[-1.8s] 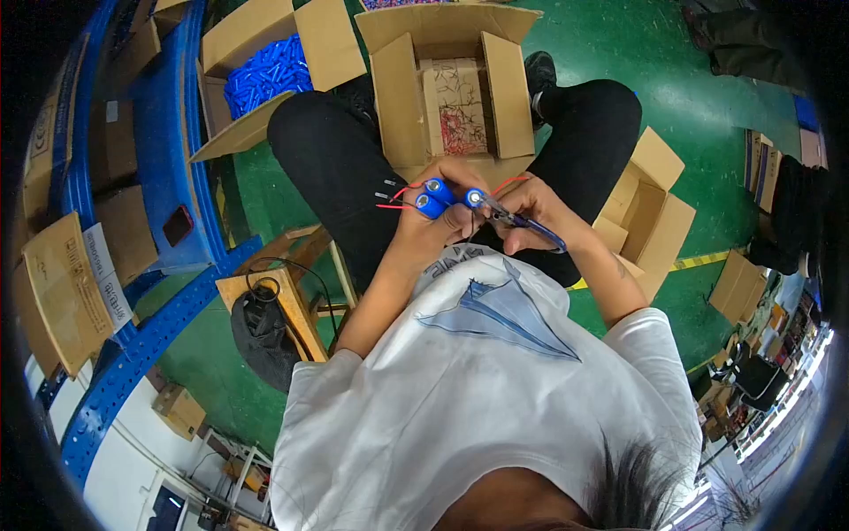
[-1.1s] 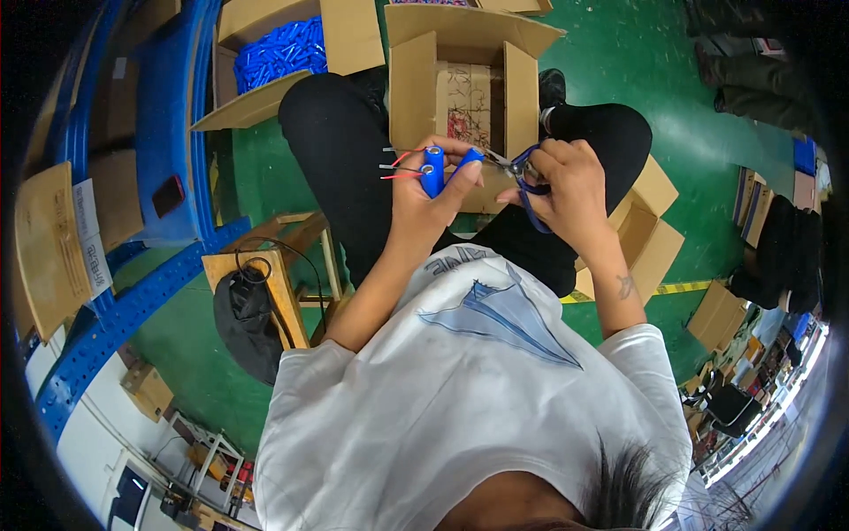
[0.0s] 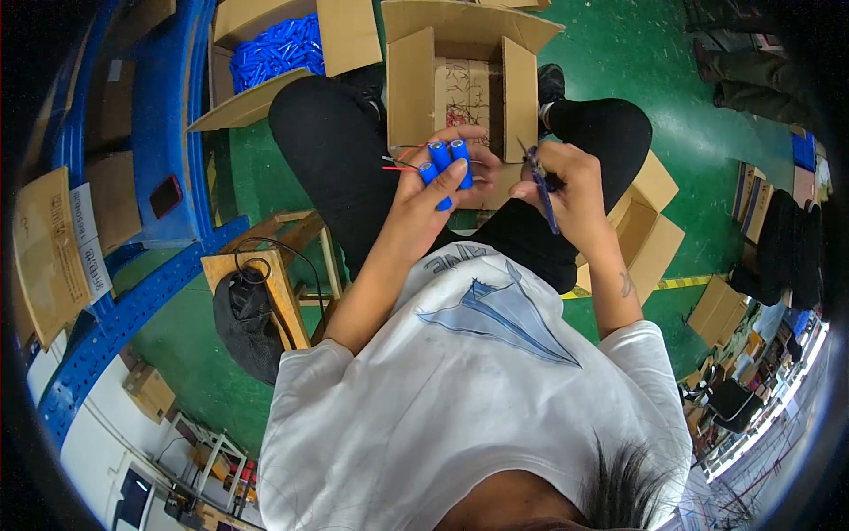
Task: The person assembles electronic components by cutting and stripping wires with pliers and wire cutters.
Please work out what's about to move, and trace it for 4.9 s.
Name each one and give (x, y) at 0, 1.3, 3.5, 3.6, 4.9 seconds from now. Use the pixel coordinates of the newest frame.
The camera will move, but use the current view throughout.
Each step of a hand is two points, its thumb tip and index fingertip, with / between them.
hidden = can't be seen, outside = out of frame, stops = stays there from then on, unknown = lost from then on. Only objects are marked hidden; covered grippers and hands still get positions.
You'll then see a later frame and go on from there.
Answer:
blue-handled pliers: (537, 173) (529, 210) (525, 169) (526, 170) (545, 194)
bunch of blue wired batteries: (446, 167) (448, 201) (465, 182) (465, 181) (478, 172)
left hand: (466, 153)/(479, 133) (447, 180)/(451, 174) (506, 189)/(481, 169) (504, 187)/(480, 168) (511, 176)/(509, 159)
right hand: (506, 193)/(538, 178) (506, 247)/(515, 219) (513, 169)/(527, 164) (512, 170)/(526, 163) (524, 211)/(548, 191)

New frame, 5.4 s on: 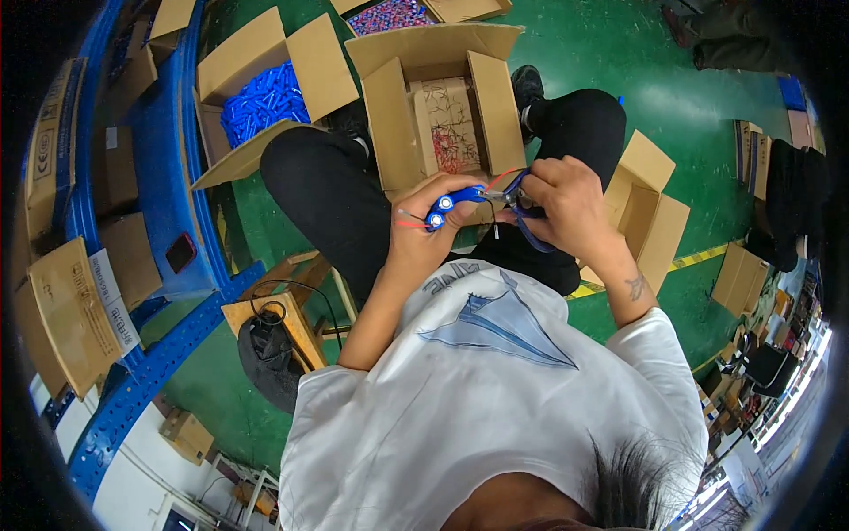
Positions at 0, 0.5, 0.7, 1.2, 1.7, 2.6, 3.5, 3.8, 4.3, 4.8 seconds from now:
blue-handled pliers: (517, 200) (510, 218) (513, 223) (516, 188) (504, 190) (517, 196) (502, 161) (512, 168) (519, 174) (507, 208)
bunch of blue wired batteries: (447, 207) (443, 210) (443, 207) (425, 190) (435, 203) (263, 123) hidden hidden hidden hidden
single blue wired battery: hidden hidden hidden hidden hidden hidden (432, 180) (447, 193) (449, 190) (454, 193)
left hand: (483, 204)/(478, 186) (473, 210)/(475, 197) (468, 210)/(477, 196) (447, 184)/(462, 173) (464, 196)/(468, 182) (267, 104)/(270, 89) (455, 178)/(448, 136) (465, 187)/(449, 145) (461, 193)/(446, 161) (469, 191)/(452, 165)
right hand: (511, 215)/(536, 198) (494, 253)/(528, 226) (494, 264)/(520, 240) (510, 229)/(534, 207) (496, 219)/(524, 193) (492, 219)/(517, 203) (461, 184)/(474, 163) (473, 179)/(486, 167) (485, 185)/(500, 180) (506, 206)/(515, 187)

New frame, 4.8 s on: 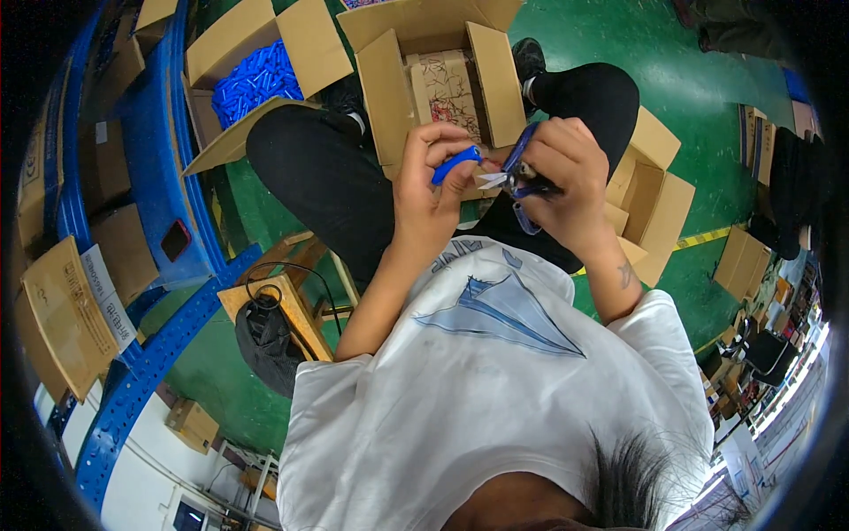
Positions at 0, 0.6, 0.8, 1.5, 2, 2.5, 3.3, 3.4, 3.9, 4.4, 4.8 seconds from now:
blue-handled pliers: (515, 179) (548, 132) (516, 163) (515, 177) (520, 200) (506, 205) (508, 154) (514, 150) (510, 158) (505, 161) (504, 162)
single blue wired battery: (456, 163) (445, 164) (449, 165) (456, 172) (455, 186) (468, 177) (437, 138) (441, 140) (447, 154) stops
left hand: (473, 161)/(453, 134) (459, 168)/(443, 128) (462, 168)/(446, 129) (469, 175)/(452, 138) (466, 196)/(454, 145) (452, 189)/(454, 138) (432, 144)/(433, 125) (438, 144)/(437, 126) (460, 154)/(455, 135) stops
right hand: (513, 178)/(523, 157) (510, 152)/(519, 148) (497, 188)/(522, 166) (507, 197)/(530, 174) (496, 240)/(528, 207) (486, 247)/(504, 232) (500, 180)/(524, 161) (505, 171)/(531, 148) (498, 186)/(530, 159) stops

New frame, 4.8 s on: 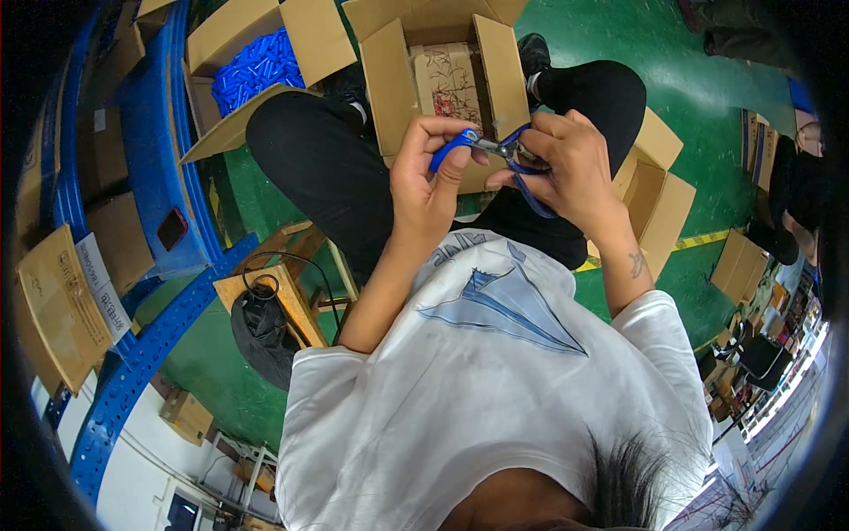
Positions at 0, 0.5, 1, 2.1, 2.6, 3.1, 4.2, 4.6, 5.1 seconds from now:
blue-handled pliers: (511, 154) (512, 150) (526, 144) (538, 51) (510, 223) (538, 127) (512, 72) (523, 143) (521, 155)
single blue wired battery: (452, 147) (450, 142) (202, 63) hidden hidden hidden hidden hidden hidden
bunch of blue wired batteries: hidden hidden hidden hidden hidden outside (486, 73) (494, 150) (491, 156)
left hand: (473, 147)/(468, 127) (467, 138)/(450, 116) (179, 45)/(181, 42) outside outside outside (473, 51)/(481, 36) (476, 137)/(495, 50) (489, 178)/(485, 118)
right hand: (500, 182)/(532, 156) (501, 176)/(531, 149) (509, 168)/(547, 150) (558, 52)/(523, 55) (574, 341)/(531, 359) (575, 138)/(527, 152) (479, 98)/(447, 73) (477, 161)/(463, 143) (478, 179)/(475, 154)

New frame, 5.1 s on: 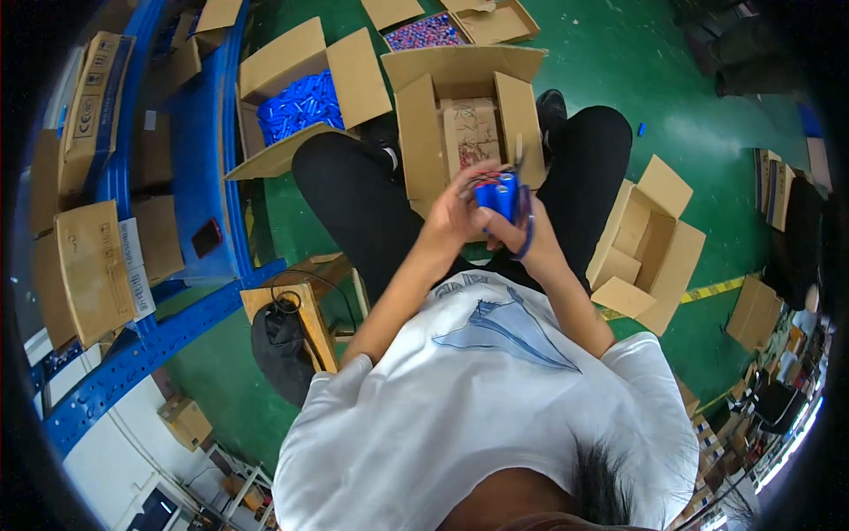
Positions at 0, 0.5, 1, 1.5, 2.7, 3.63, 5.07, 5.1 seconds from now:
blue-handled pliers: (523, 196) (484, 219) (557, 192) (510, 219) (523, 213) (548, 203) (534, 198) (533, 197)
bunch of blue wired batteries: (496, 196) (482, 230) (472, 217) (479, 226) (469, 235) (455, 225) (460, 226) (460, 229)
left hand: (490, 212)/(493, 164) (450, 195)/(501, 183) (494, 221)/(484, 192) (496, 236)/(491, 206) (497, 249)/(485, 224) (485, 228)/(473, 213) (480, 228)/(475, 213) (488, 233)/(478, 213)
right hand: (483, 215)/(485, 196) (486, 233)/(493, 212) (518, 202)/(529, 205) (493, 233)/(509, 215) (489, 226)/(498, 227) (505, 207)/(517, 204) (492, 207)/(494, 202) (493, 207)/(495, 202)

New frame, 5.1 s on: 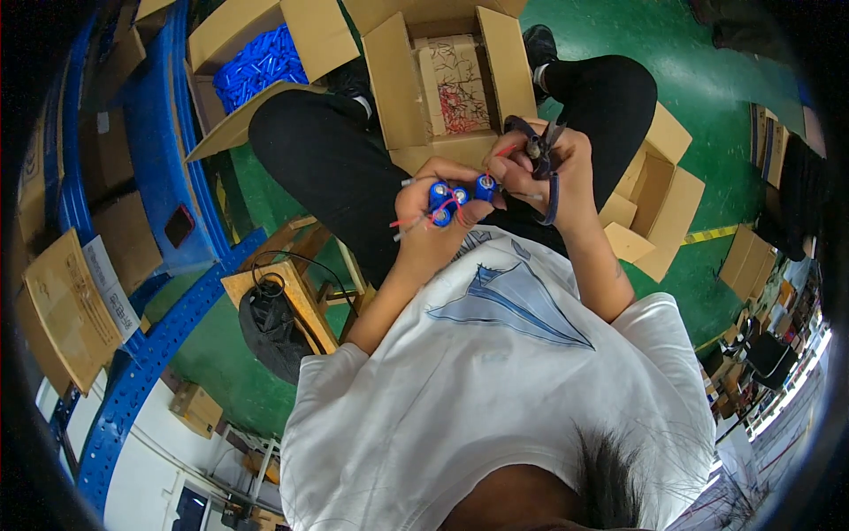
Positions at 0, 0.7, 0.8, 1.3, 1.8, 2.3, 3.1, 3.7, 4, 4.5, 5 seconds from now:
blue-handled pliers: (543, 155) (528, 191) (532, 172) (497, 211) (526, 183) (523, 178) (533, 198) (526, 213) (557, 188) (526, 154) (522, 146)
bunch of blue wired batteries: (456, 198) (429, 175) (428, 177) (437, 177) (443, 187) (444, 187) (446, 196) (452, 201) (434, 177) (437, 172) (391, 159)
left hand: (491, 203)/(476, 175) (469, 167)/(450, 152) (467, 167)/(449, 151) (475, 168)/(459, 151) (482, 184)/(476, 167) (475, 180)/(474, 170) (481, 192)/(475, 175) (496, 214)/(487, 191) (468, 182)/(471, 158) (474, 165)/(463, 149) (422, 147)/(414, 137)
right hand: (495, 167)/(497, 161) (496, 194)/(511, 189) (501, 182)/(515, 180) (479, 214)/(490, 201) (504, 220)/(531, 183) (516, 200)/(540, 167) (512, 227)/(552, 196) (534, 248)/(536, 234) (534, 209)/(543, 207) (514, 179)/(545, 152) (507, 167)/(535, 143)

